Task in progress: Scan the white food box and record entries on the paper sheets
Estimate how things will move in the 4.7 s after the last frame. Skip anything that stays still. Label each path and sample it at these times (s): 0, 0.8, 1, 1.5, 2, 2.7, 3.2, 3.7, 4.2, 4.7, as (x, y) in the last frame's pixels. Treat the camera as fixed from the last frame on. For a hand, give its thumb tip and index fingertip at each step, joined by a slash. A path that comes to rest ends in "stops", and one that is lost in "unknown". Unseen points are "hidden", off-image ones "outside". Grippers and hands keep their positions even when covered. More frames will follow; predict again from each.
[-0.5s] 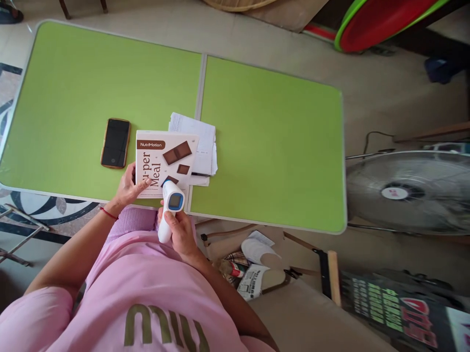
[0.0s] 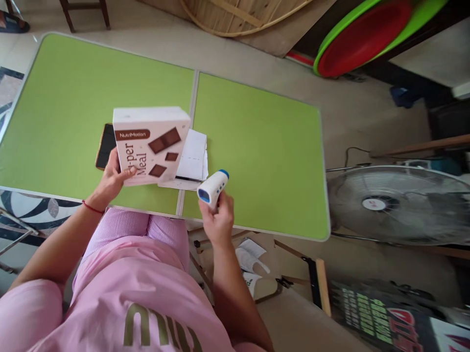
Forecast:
white NutriMotion food box: (151, 147) (192, 118) (195, 118) (206, 113) stops
white and blue handheld scanner (infrared thermometer): (213, 189) (213, 177) stops
black pen: (189, 179) (176, 185) (207, 173) (197, 174) (194, 176) (196, 179) (197, 181) (199, 182) (201, 183) (202, 185)
left hand: (138, 170)/(130, 146) (170, 144)/(158, 119) (173, 155)/(157, 122) (179, 164)/(164, 122) (181, 163)/(167, 125) (179, 163)/(164, 122) (180, 164)/(164, 123) (174, 160)/(160, 118) (180, 164)/(167, 128) (181, 154)/(167, 129)
right hand: (199, 201)/(210, 191) (189, 186)/(185, 187) (193, 180)/(194, 181) (184, 171)/(185, 174) stops

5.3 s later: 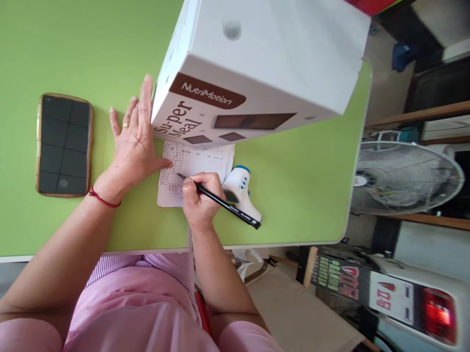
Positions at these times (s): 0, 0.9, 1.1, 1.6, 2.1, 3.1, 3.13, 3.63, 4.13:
white NutriMotion food box: (250, 68) (215, 68) (197, 63) (203, 94) (205, 88) (205, 87) (206, 87) (210, 51) hidden
white and blue handheld scanner (infrared thermometer): (239, 192) (223, 179) (224, 177) (202, 177) (195, 169) (233, 175) (233, 175) (232, 165) (231, 172)
black pen: (220, 200) (183, 183) stops
left hand: (173, 164)/(157, 97) (175, 123)/(152, 76) (168, 101)/(144, 91) (171, 118)/(147, 102) (173, 119)/(156, 101) (175, 117)/(159, 98) (175, 118)/(159, 98) (168, 119)/(152, 64) unknown
right hand: (190, 178)/(190, 185) (216, 188)/(233, 166) (219, 190)/(227, 179) (185, 185)/(174, 176) (179, 179)/(169, 181) (207, 194)/(205, 176) (207, 194)/(205, 176) (215, 183)/(233, 167) (211, 182)/(224, 175)

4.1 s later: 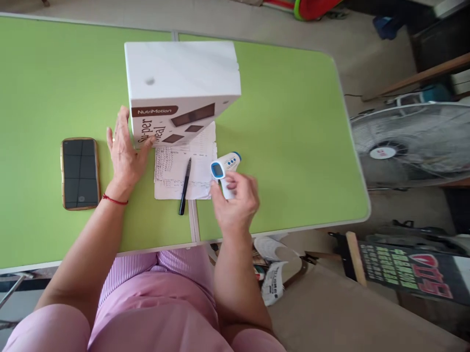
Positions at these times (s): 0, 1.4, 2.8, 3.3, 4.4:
black pen: (185, 187) (212, 188) (209, 188) (210, 189) (213, 188)
right hand: (209, 181)/(220, 173) (181, 177)/(182, 180) (181, 177)/(181, 180) (181, 178)/(181, 181) (185, 176)/(184, 180)

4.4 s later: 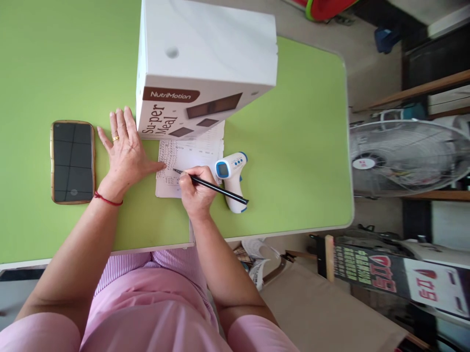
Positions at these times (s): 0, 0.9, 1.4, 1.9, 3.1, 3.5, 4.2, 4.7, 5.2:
white NutriMotion food box: (202, 66) (202, 66) (188, 72) hidden (188, 91) (189, 92) (185, 74) (176, 75) (187, 75)
white and blue handheld scanner (infrared thermometer): (232, 175) (232, 175) (227, 167) (197, 186) (191, 170) (190, 172) (234, 160) (225, 166) (235, 172)
black pen: (211, 187) (200, 183) (191, 184) (191, 184) (191, 184) (191, 184) (191, 184) (191, 184) (201, 183)
left hand: (162, 164)/(135, 109) (167, 145)/(129, 95) (168, 127)/(141, 86) unknown
right hand: (185, 173)/(184, 177) (202, 172)/(193, 161) (214, 178)/(231, 166) (180, 199)/(174, 195) (175, 181)/(168, 179) (173, 181)/(166, 180) (214, 173)/(228, 159) (214, 174)/(230, 162) (203, 178)/(197, 165)

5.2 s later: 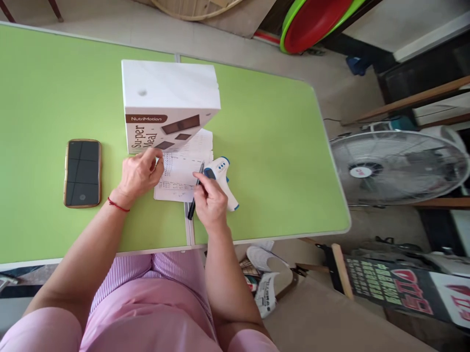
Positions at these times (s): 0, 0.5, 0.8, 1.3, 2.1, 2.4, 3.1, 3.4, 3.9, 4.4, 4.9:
black pen: (196, 191) (219, 190) (207, 191) (199, 193) (196, 194) (198, 193) stops
left hand: (157, 160)/(159, 159) (159, 170)/(167, 168) (157, 172)/(163, 166) (158, 177)/(163, 171) stops
right hand: (197, 186)/(191, 175) (204, 174)/(195, 167) (178, 179)/(181, 180) (174, 181)/(174, 186) (173, 181)/(174, 186) (174, 181)/(175, 185) stops

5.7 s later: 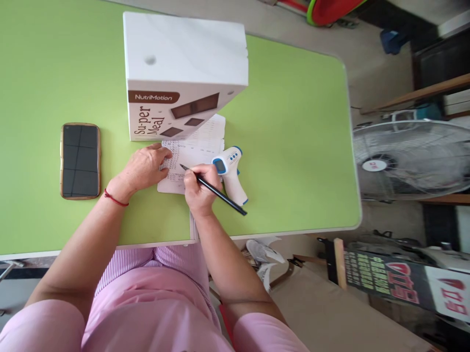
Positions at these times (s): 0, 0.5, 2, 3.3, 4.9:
white NutriMotion food box: (184, 77) (184, 77) (167, 78) (178, 100) (175, 81)
white and blue handheld scanner (infrared thermometer): (230, 170) (230, 170) (229, 162) (193, 166) (231, 168)
black pen: (214, 190) (190, 182) (173, 191) (173, 191) (180, 184)
left hand: (161, 169)/(167, 161) (158, 166)/(163, 156) (146, 118)/(134, 102) (168, 124)/(151, 118) (163, 129)/(129, 81)
right hand: (189, 169)/(188, 174) (184, 168)/(178, 161) (203, 176)/(209, 157) (186, 171)/(182, 167) (195, 175)/(182, 169)

